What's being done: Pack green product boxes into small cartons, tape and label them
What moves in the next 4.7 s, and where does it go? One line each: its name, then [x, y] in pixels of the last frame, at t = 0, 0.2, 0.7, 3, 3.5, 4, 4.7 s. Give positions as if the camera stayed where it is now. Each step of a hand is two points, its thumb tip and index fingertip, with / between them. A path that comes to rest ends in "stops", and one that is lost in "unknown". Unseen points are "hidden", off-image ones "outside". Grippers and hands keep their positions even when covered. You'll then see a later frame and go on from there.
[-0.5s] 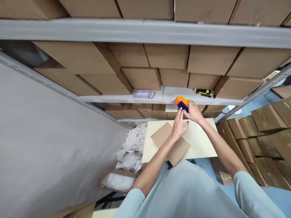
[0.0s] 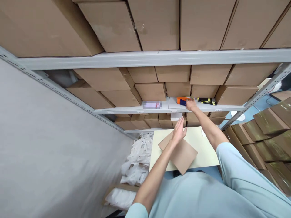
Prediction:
small brown cardboard carton: [178, 151] [178, 151] [177, 148] [184, 136] stops
left hand: [185, 127]/[184, 117] [187, 139]/[186, 131] [192, 151]/[189, 143] [178, 146]/[173, 141] [194, 134]/[189, 130] unknown
right hand: [186, 104]/[185, 100] [189, 110]/[190, 104] unknown

